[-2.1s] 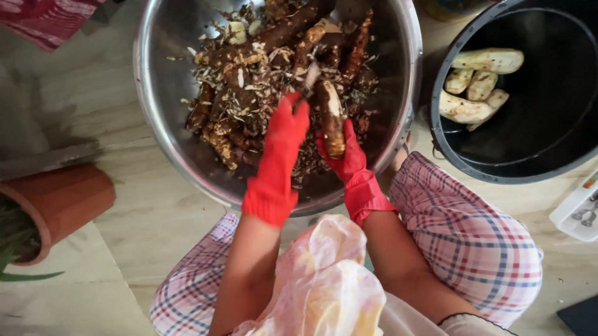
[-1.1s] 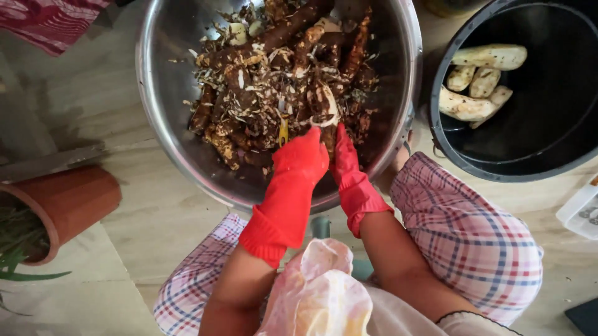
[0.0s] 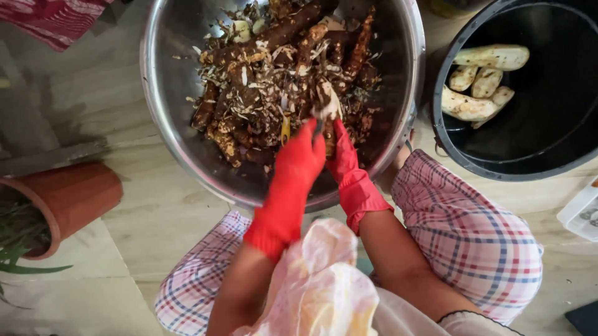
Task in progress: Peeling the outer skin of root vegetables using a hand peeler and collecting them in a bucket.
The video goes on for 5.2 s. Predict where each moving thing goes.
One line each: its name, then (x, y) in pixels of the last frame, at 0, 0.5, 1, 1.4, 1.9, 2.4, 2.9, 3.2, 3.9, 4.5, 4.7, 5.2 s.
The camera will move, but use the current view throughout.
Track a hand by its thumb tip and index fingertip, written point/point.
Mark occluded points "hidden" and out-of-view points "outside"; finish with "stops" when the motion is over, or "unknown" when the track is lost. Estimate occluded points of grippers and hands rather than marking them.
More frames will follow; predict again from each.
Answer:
hand peeler with black handle and white head: (320, 119) (316, 84) (315, 100) (321, 112) (320, 89) (326, 88) (319, 98) (310, 86) (311, 122) (326, 216) (333, 232) (303, 185)
long root vegetable: (331, 117) (330, 114) (330, 115) (330, 119) (328, 116) (329, 119) (331, 116) (334, 124) (334, 99) (357, 184) (353, 190) (338, 122)
left hand: (317, 131)/(314, 121) (316, 102)/(311, 93) (323, 115)/(317, 109) (318, 119)/(313, 110) (316, 93)/(313, 86) (323, 104)/(319, 89) (321, 121)/(317, 107) (311, 105)/(308, 97) (315, 154)/(300, 116) (328, 262)/(310, 202) (330, 277)/(313, 217) (315, 221)/(295, 167)
right hand: (320, 155)/(337, 119) (329, 134)/(327, 121) (335, 144)/(337, 126) (345, 140)/(342, 125) (326, 136)/(339, 122) (322, 138)/(336, 122) (327, 142)/(335, 129) (340, 133)/(345, 122) (357, 123)/(362, 92) (311, 219)/(324, 153) (309, 218)/(318, 168) (297, 145)/(317, 107)

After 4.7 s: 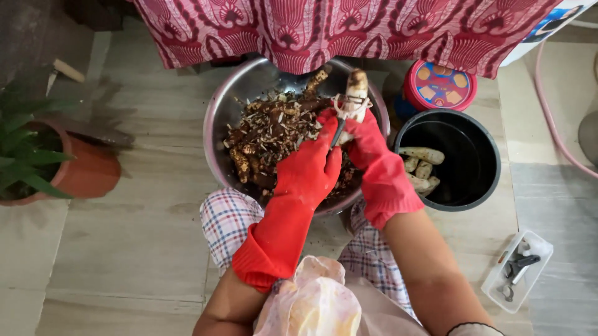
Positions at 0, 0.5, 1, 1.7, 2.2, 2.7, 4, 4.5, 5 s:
hand peeler with black handle and white head: (343, 119) (329, 104) (329, 106) (307, 92) (315, 99) (284, 92) (294, 120) (302, 100) (315, 96)
long root vegetable: (354, 105) (346, 100) (340, 100) (326, 113) (331, 108) (335, 100) (314, 105) (322, 102) (333, 101)
left hand: (337, 149)/(332, 117) (332, 124)/(326, 100) (331, 130)/(322, 108) (309, 118)/(303, 97) (313, 121)/(306, 97) (294, 111)/(285, 106) (293, 157)/(284, 127) (294, 135)/(291, 106) (302, 129)/(302, 103)
right hand: (330, 119)/(338, 97) (322, 110)/(336, 92) (323, 110)/(336, 90) (308, 127)/(316, 98) (307, 119)/(313, 92) (356, 77)/(329, 74) (293, 120)/(309, 81) (301, 120)/(309, 92) (318, 109)/(312, 84)

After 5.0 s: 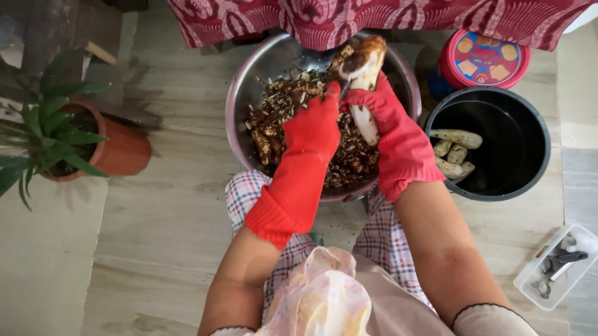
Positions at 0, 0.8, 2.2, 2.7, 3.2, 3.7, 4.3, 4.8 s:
hand peeler with black handle and white head: (348, 81) (354, 80) (328, 64) (338, 99) (323, 70) (326, 92) (332, 100) (318, 75)
long root vegetable: (365, 89) (369, 92) (352, 89) (359, 88) (348, 106) (348, 104) (348, 100) (345, 97)
left hand: (329, 117)/(332, 88) (340, 109)/(342, 81) (323, 87)/(318, 70) (331, 123)/(330, 102) (319, 88)/(318, 72) (326, 110)/(324, 94) (328, 117)/(327, 102) (311, 98)/(307, 84)
right hand: (348, 96)/(343, 68) (349, 81)/(361, 76) (336, 90)/(365, 69) (350, 83)/(357, 72) (321, 123)/(347, 67) (325, 126)/(347, 68) (342, 121)/(360, 66) (326, 108)/(352, 80)

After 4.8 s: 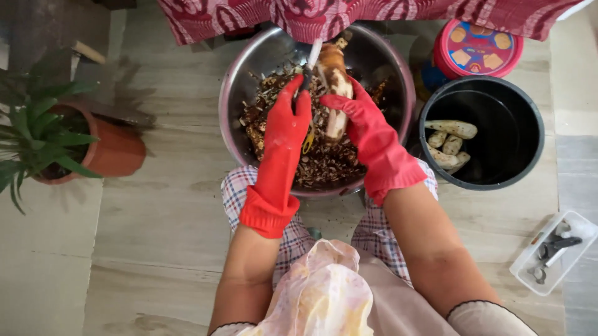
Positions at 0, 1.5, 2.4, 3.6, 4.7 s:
hand peeler with black handle and white head: (308, 69) (317, 77) (333, 113) (323, 87) (327, 93)
left hand: (302, 93)/(298, 79) (322, 91)/(317, 79) (331, 134)/(328, 115) (320, 110)/(315, 90) (322, 113)/(320, 91)
right hand: (317, 102)/(343, 74) (317, 113)/(342, 71) (324, 102)/(353, 70) (342, 90)/(342, 86) (321, 110)/(333, 73)

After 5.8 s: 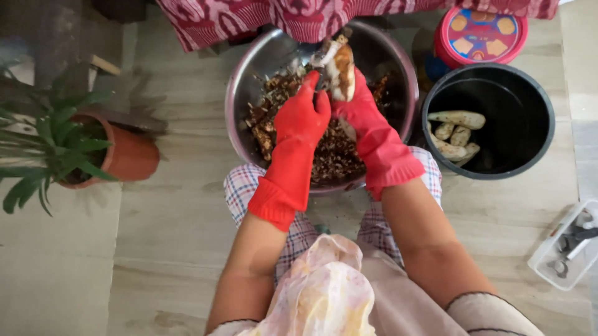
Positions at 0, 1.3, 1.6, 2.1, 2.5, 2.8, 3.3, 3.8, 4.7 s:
hand peeler with black handle and white head: (320, 70) (321, 81) (315, 89) (330, 97) (322, 94) (316, 75) (315, 78) (318, 90) (321, 101)
long root vegetable: (344, 86) (340, 92) (335, 97) (343, 90) (336, 89) (326, 96) (331, 97) (337, 97) (334, 101)
left hand: (320, 94)/(314, 77) (322, 103)/(317, 91) (313, 111)/(308, 93) (326, 121)/(323, 100) (319, 115)/(318, 96) (316, 95)/(312, 77) (317, 101)/(311, 84) (318, 110)/(314, 92) (321, 126)/(316, 103)
right hand: (315, 120)/(321, 80) (321, 100)/(334, 76) (309, 93)/(330, 74) (312, 99)/(322, 66) (323, 99)/(316, 88) (324, 108)/(311, 105) (310, 116)/(306, 87) (295, 106)/(316, 72) (311, 115)/(322, 90)

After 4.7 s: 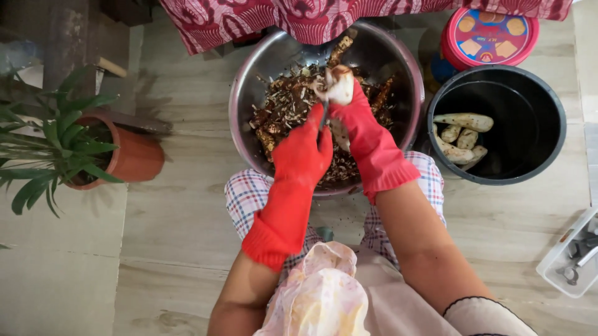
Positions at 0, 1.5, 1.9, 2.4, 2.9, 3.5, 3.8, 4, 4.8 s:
hand peeler with black handle and white head: (326, 103) (320, 105) (320, 108) (310, 88) (328, 107) (325, 104) (316, 77) (305, 72) (319, 43)
long root vegetable: (340, 103) (341, 102) (340, 106) (338, 103) (341, 100) (343, 103) (337, 112) (342, 102) (354, 60)
left hand: (326, 129)/(322, 105) (316, 127)/(313, 107) (314, 127)/(313, 107) (302, 114)/(297, 92) (326, 136)/(322, 113) (321, 126)/(318, 105) (312, 96)/(308, 77) (299, 101)/(298, 84) (312, 71)/(311, 46)
right hand: (316, 116)/(328, 91) (319, 119)/(331, 79) (307, 99)/(316, 65) (325, 91)/(332, 74) (332, 101)/(341, 65) (323, 101)/(338, 64) (317, 114)/(323, 77) (330, 90)/(344, 64) (370, 16)/(329, 29)

